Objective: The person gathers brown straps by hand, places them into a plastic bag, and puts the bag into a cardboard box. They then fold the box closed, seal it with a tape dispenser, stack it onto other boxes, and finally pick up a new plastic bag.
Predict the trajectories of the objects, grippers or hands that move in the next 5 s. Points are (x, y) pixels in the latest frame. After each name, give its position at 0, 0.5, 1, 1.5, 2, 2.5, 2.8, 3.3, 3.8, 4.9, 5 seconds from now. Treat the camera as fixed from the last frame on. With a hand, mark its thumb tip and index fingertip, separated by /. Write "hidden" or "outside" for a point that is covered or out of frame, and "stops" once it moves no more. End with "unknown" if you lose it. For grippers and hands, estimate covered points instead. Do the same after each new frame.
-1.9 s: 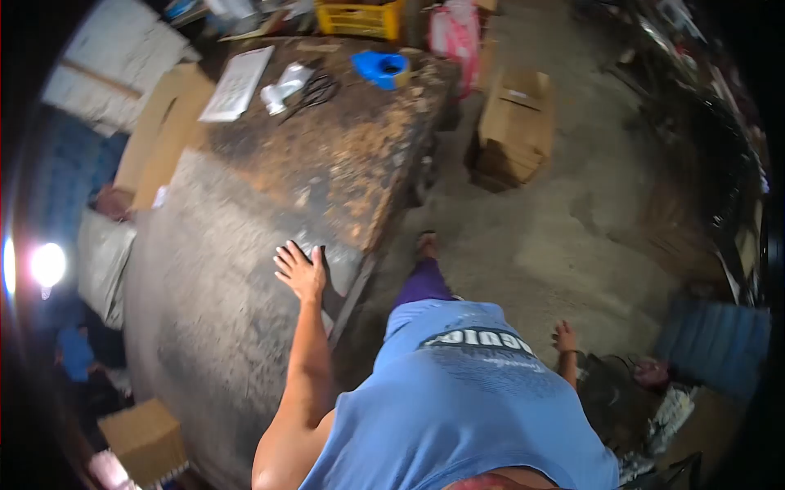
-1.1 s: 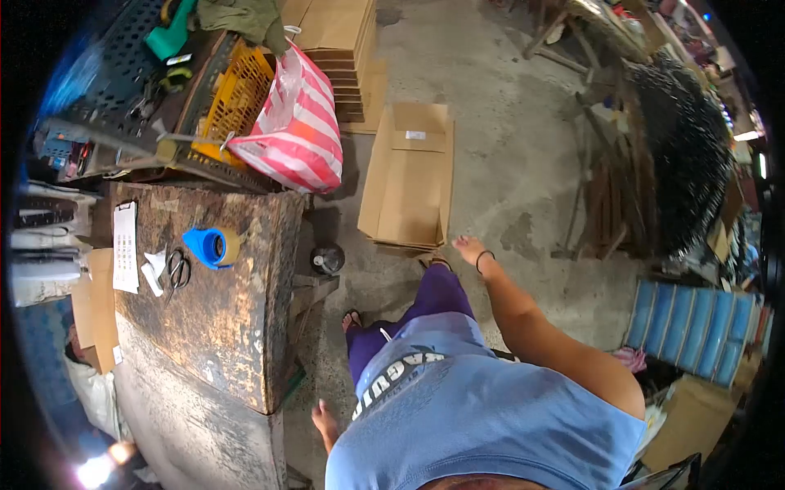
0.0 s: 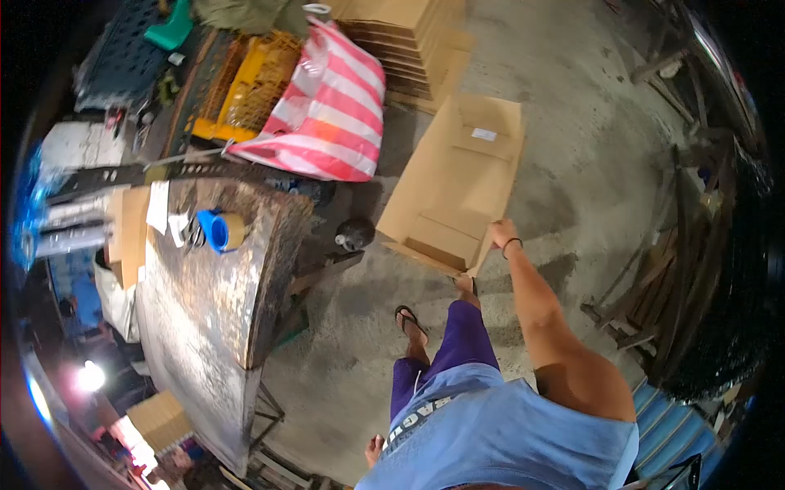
open cardboard box with white label: (456, 184) (468, 182) (245, 373) (224, 374) (215, 374) (211, 350) (159, 309) (146, 300) stops
bundle of folded clear plastic bags: (179, 228) (179, 228) (179, 228) (179, 228) (179, 228) (179, 228) (179, 228) (181, 221) (159, 352) (279, 410) (286, 410)
left hand: (379, 437)/(383, 438) (371, 416)/(371, 413) (266, 460)/(259, 436) (238, 444)/(237, 437) (224, 418)/(223, 418) (219, 418)/(225, 414) (161, 379)/(167, 378) (199, 387)/(201, 388) (161, 354)/(158, 335) (226, 393)/(231, 368) (229, 389)/(229, 372)
right hand: (489, 225)/(488, 227) (508, 250)/(509, 241) (290, 410)/(296, 406) (177, 338)/(171, 313) (201, 357)/(197, 339) (198, 280)/(202, 280) (142, 251)/(147, 247) (184, 227)/(180, 199) (155, 348)/(156, 327) outside outside

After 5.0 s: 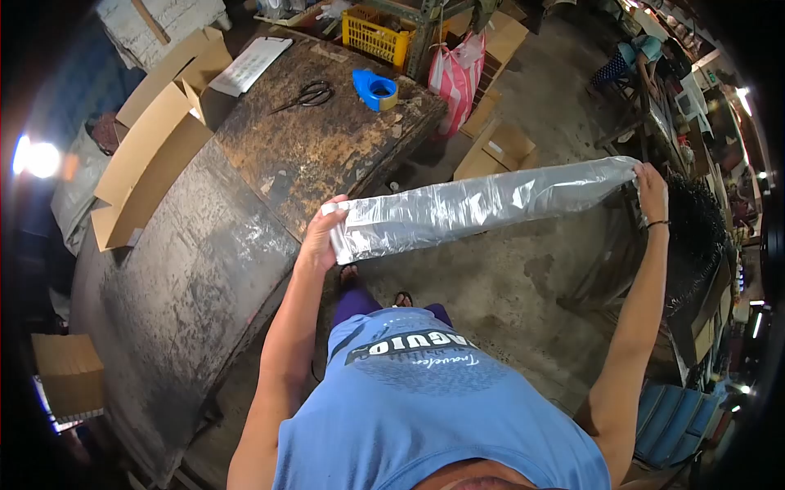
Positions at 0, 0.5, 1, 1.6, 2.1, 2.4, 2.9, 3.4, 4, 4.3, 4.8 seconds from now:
bundle of folded clear plastic bags: (472, 206) (299, 154) (285, 85) (293, 79) stops
single clear plastic bag: (491, 202) (620, 249) (523, 268) (423, 150) (439, 121) (473, 113) (423, 176) (343, 346) (319, 419) (300, 412) (308, 454)
left hand: (346, 210)/(346, 195) (274, 131)/(269, 127) (272, 75)/(260, 82) (402, 153)/(404, 158) (452, 114)/(441, 99) (488, 130)/(474, 120) (374, 181)/(384, 180) (316, 394)/(323, 388) (271, 460)/(272, 457) (237, 484)/(236, 477) (245, 480)/(246, 471)
right hand: (635, 167)/(636, 173) (671, 262)/(674, 255) (508, 284)/(515, 294) (437, 139)/(441, 141) (449, 93)/(457, 97) (474, 90)/(483, 95) (461, 117)/(458, 112) (344, 313)/(345, 309) (309, 370)/(299, 365) (310, 304)/(311, 307) (270, 438)/(247, 432)

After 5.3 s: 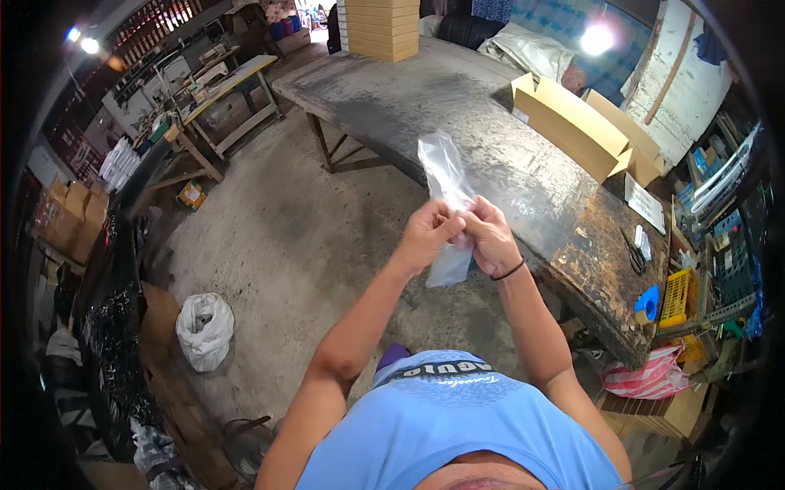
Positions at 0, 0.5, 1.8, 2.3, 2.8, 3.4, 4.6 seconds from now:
single clear plastic bag: (449, 206) (462, 235) (392, 245) (400, 250) (406, 253) (592, 255) (638, 175)
left hand: (458, 220)/(453, 215) (414, 226)/(394, 216) (341, 262)/(343, 251) (330, 249)/(334, 235) (397, 310)/(410, 301) (498, 263)/(505, 253) (485, 257)/(478, 263)
right hand: (455, 210)/(455, 213) (526, 206)/(527, 212) (475, 240)/(460, 231) (495, 231)/(479, 217) (447, 311)/(444, 273) (634, 249)/(634, 245) (619, 186)/(623, 185)

